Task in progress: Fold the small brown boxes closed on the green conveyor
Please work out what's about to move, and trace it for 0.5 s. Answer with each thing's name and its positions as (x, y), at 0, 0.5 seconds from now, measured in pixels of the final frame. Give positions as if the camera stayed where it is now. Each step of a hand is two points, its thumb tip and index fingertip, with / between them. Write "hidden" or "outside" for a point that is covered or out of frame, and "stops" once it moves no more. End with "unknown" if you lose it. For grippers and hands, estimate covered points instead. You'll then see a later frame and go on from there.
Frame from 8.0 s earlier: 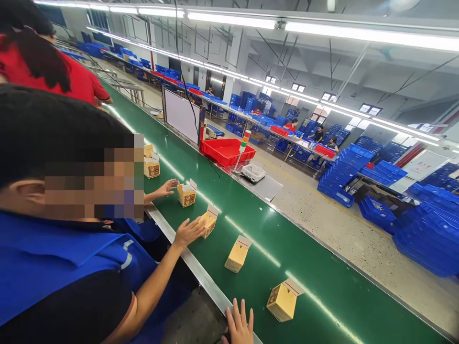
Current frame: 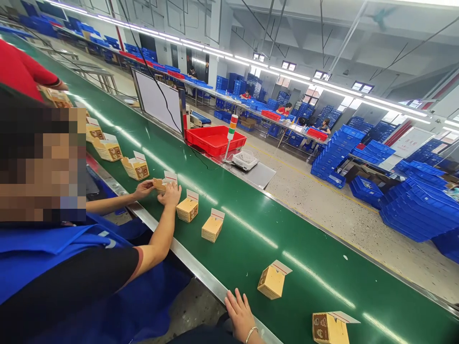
left hand: (163, 183)/(172, 182) (175, 181)/(179, 180)

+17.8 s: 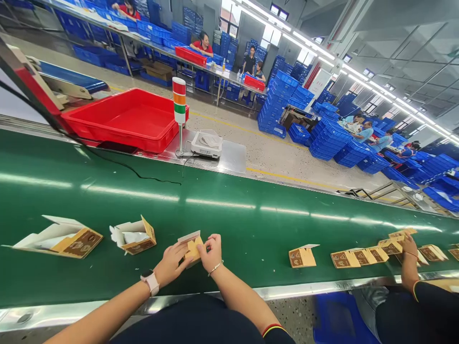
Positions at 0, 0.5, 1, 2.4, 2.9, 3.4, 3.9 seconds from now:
small brown cardboard box: (192, 248) (204, 247) (235, 242) (303, 248) stops
small brown cardboard box: (135, 237) (135, 237) (135, 237) (224, 246) (234, 247) (246, 244) (246, 244)
small brown cardboard box: (66, 239) (66, 239) (66, 239) (66, 239) (66, 239) (175, 236) (183, 234)
left hand: (189, 257)/(192, 251) (206, 241)/(205, 240) (165, 260)/(147, 254) (219, 246)/(214, 241) (207, 270)/(197, 276) (165, 259)/(176, 251) (189, 239)/(185, 230)
right hand: (198, 247)/(202, 249) (209, 246)/(215, 241) (228, 253)/(234, 245) (228, 250)/(232, 248) (220, 264)/(231, 253) (171, 268)/(174, 249) (191, 247)/(199, 242)

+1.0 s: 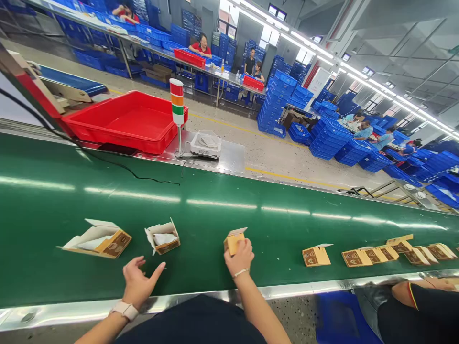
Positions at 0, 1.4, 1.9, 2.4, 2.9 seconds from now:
small brown cardboard box: (234, 242) (300, 246) stops
small brown cardboard box: (164, 237) (223, 247) (232, 247) (245, 243) (245, 243)
small brown cardboard box: (100, 240) (100, 240) (100, 240) (175, 241) (186, 240)
left hand: (165, 261)/(147, 255) (219, 246)/(214, 241) (207, 270)/(198, 276) (165, 259)/(176, 251) (189, 239)/(185, 230)
right hand: (228, 253)/(234, 245) (228, 250)/(233, 248) (219, 264)/(230, 253) (171, 268)/(174, 249) (191, 248)/(199, 242)

